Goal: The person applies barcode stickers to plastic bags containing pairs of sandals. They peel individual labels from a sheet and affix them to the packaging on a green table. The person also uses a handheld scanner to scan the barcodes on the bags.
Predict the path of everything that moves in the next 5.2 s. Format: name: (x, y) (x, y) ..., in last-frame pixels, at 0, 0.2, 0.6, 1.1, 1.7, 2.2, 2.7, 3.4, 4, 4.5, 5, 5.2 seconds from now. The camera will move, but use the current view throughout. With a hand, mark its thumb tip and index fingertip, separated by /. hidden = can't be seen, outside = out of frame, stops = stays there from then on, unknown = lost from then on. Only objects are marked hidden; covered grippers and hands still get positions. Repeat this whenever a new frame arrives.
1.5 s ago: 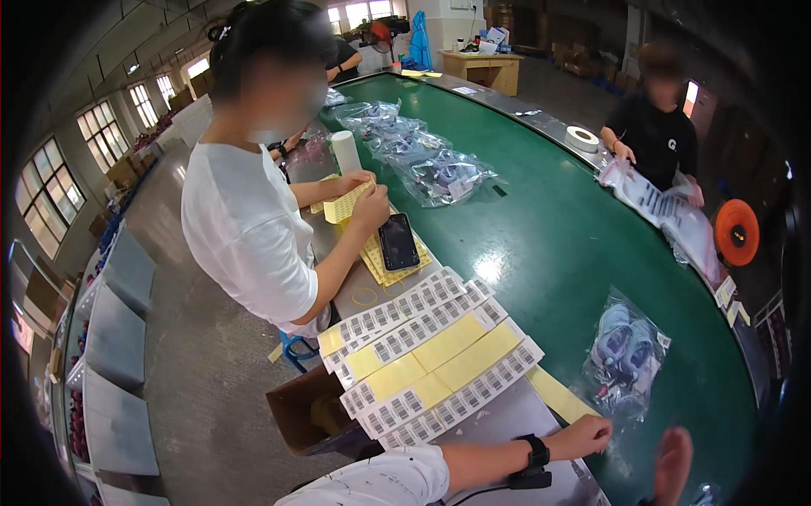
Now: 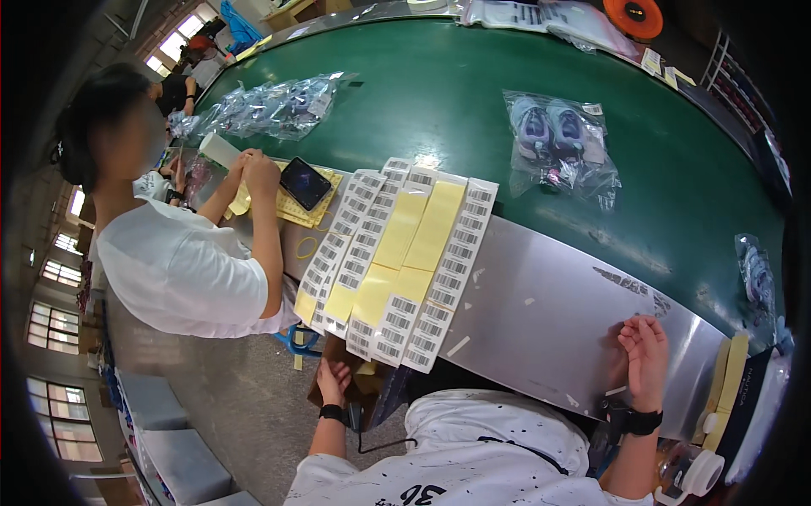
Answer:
barcode strip with short yellow end: (329, 247) (329, 247) (335, 247) (338, 243) (347, 238) (351, 227) (350, 236) (334, 241) (341, 246) (343, 245) (347, 233) (346, 235)
left hand: (324, 359)/(335, 362) (300, 329)/(292, 320) (334, 287)/(315, 266) (338, 274)/(316, 264) (355, 230)/(339, 218) (360, 221)/(341, 208) (359, 221)/(341, 208) (341, 203)/(339, 209) (359, 225)/(341, 201) (357, 232)/(342, 202) (361, 219)/(346, 192) (361, 221)/(345, 196)

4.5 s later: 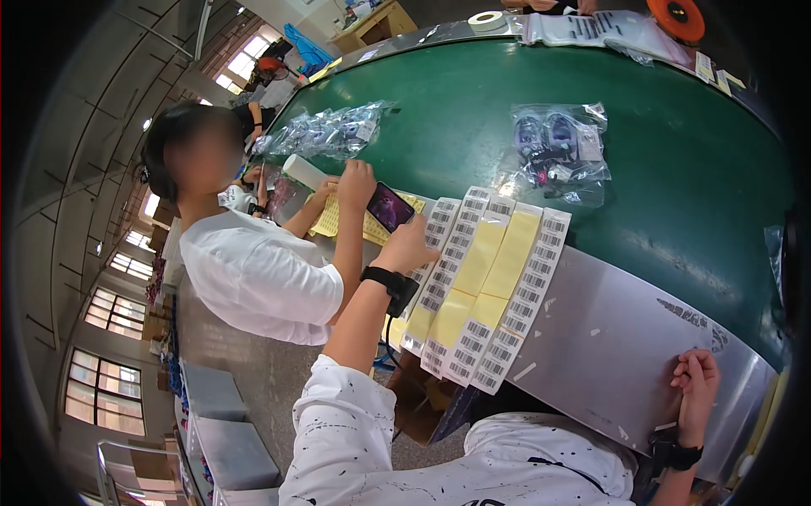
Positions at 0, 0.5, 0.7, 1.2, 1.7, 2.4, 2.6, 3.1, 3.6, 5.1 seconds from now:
half-used yellow barcode strip: (463, 290) (463, 290) (463, 290) (463, 290) (463, 290) (470, 288) (468, 288) (470, 276) (469, 269) (474, 268)
left hand: (435, 254)/(421, 224) (439, 242)/(426, 215) (439, 243)/(425, 219) (440, 238)/(425, 229) (398, 336)/(400, 344) (424, 368)/(432, 367) (423, 363)/(435, 363) (428, 352)/(439, 349) (423, 340)/(427, 340) (443, 372)/(458, 385)

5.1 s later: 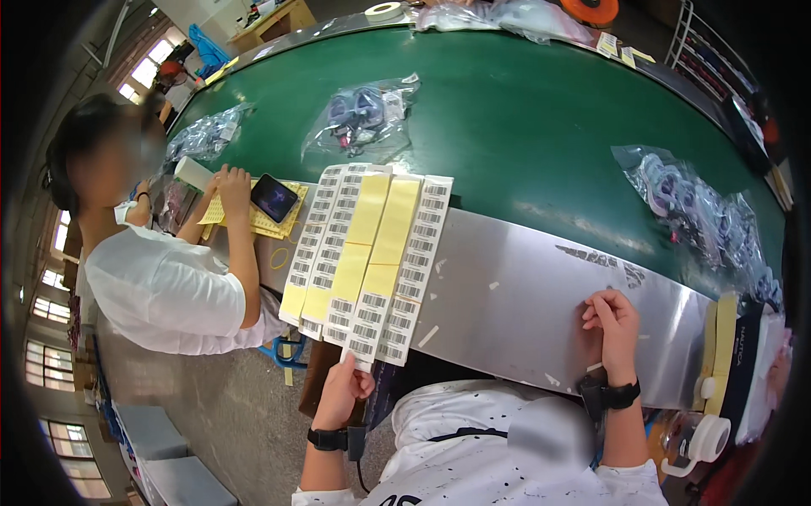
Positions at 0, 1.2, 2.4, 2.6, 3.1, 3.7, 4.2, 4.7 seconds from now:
half-used yellow barcode strip: (384, 264) (397, 246) (388, 248) (388, 248) (388, 248) (389, 232) (400, 242) (410, 251)
white barcode label strip: hidden hidden hidden hidden hidden hidden (402, 211) (361, 213)
left hand: (349, 353)/(368, 365) (393, 328)/(389, 302) (411, 330)/(394, 328) (428, 278)/(409, 275) (424, 267)/(413, 268) (408, 268)/(405, 272) (399, 200)/(400, 207) (377, 248)/(376, 259)
right hand: (599, 297)/(592, 301) (602, 297)/(594, 300) (444, 300)/(442, 296) (451, 274)/(447, 278) (455, 274)/(452, 281) (436, 296)/(429, 291) (445, 303)/(428, 295) (412, 319)/(400, 291)

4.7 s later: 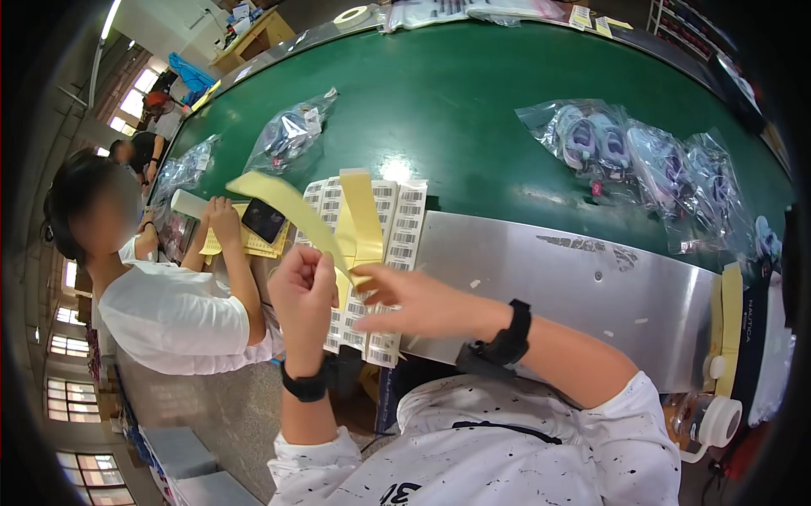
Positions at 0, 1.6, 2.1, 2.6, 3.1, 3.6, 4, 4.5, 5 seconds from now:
white barcode label strip: (310, 228) (561, 261) (570, 267) (569, 274) (574, 298) (570, 291) (585, 286) (581, 283) (581, 274)
left hand: (327, 256)/(328, 266) (551, 198)/(550, 197) (551, 204)/(540, 171) (553, 218)/(555, 203) (559, 229)/(567, 217) (559, 232)/(561, 215) (560, 235)/(560, 212) (553, 237)/(555, 229) (556, 245)/(558, 238)
right hand: (366, 317)/(359, 292) (555, 314)/(544, 304) (574, 219)/(570, 227) (585, 208)/(582, 198) (583, 221)/(586, 217) (586, 220)/(588, 215) (615, 202)/(619, 196) (565, 78)/(565, 83) (551, 95)/(553, 96)

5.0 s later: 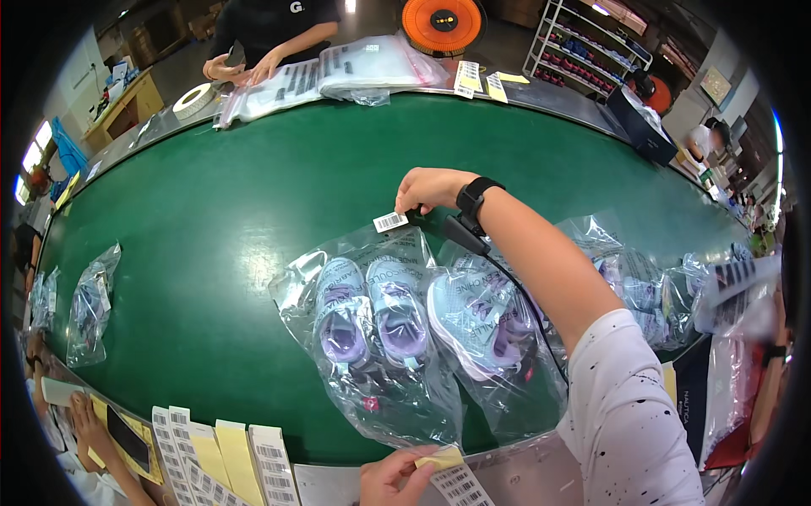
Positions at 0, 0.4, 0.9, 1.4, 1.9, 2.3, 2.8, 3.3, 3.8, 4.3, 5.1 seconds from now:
white barcode label strip: (466, 491) (464, 491) (471, 505) outside outside outside (508, 501) (502, 490) (502, 485) (507, 483) (519, 484)
bagged pair of blue sandals: (585, 259) (585, 259) (585, 259) (585, 259) (585, 259) (585, 259) (585, 259) (585, 259) (585, 259) (585, 259) (530, 287)
left hand: (428, 465)/(430, 449) (428, 460)/(416, 431) (437, 462)/(440, 442) (436, 458)/(438, 442) (436, 455)/(436, 440) (442, 457)/(442, 440) (466, 465)/(455, 434) (469, 462)/(450, 423) (472, 463)/(452, 424) (475, 463)/(455, 423) (486, 451)/(484, 425)
right hand: (399, 213)/(402, 213) (390, 223)/(407, 199) (470, 431)/(465, 422) (480, 456)/(481, 451) (476, 452)/(478, 445) (484, 456)/(486, 450) (492, 449)/(495, 440) (528, 329)/(526, 317) (459, 216)/(461, 216) (435, 230)/(448, 224) (589, 204)/(585, 195)

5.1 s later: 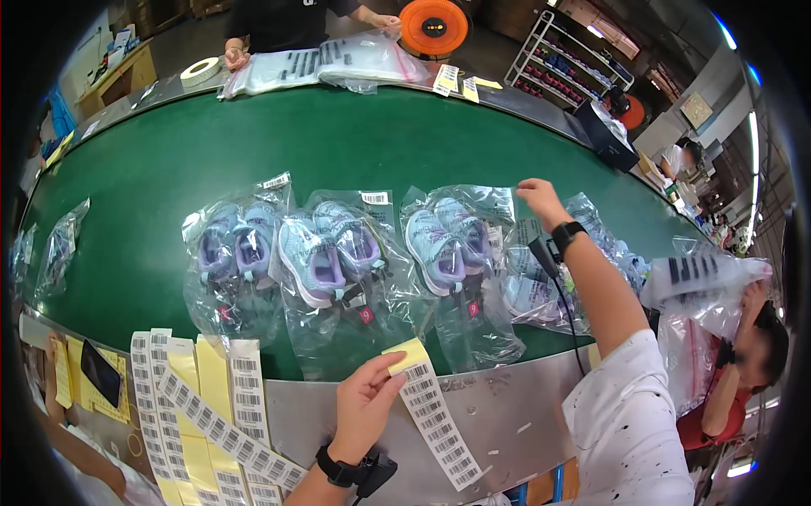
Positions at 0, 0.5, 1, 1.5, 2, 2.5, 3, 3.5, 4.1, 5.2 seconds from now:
white barcode label strip: (433, 415) (446, 431) (468, 408) (473, 406) (480, 401) (484, 399) (496, 387) (509, 388) (491, 388) (487, 392)
bagged blue sandals with green tag: (539, 285) (539, 285) (539, 285) (539, 285) (539, 285) (539, 285) (539, 285) (528, 269) (472, 233) (472, 233)
left hand: (402, 378)/(400, 355) (420, 384)/(420, 364) (432, 390)/(421, 356) (435, 384)/(422, 353) (446, 383)/(433, 352) (454, 382)/(441, 352) (467, 375)/(448, 338) (486, 378)/(481, 355) (461, 371)/(459, 354) (475, 377)/(461, 347)
right hand: (514, 190)/(513, 183) (448, 374)/(442, 360) (496, 347)/(494, 340) (501, 195)/(507, 181) (492, 187)/(494, 187) (491, 187)/(494, 187) (526, 199)/(523, 182) (538, 273)/(545, 242) (497, 303)/(502, 273) (531, 258)/(529, 259)

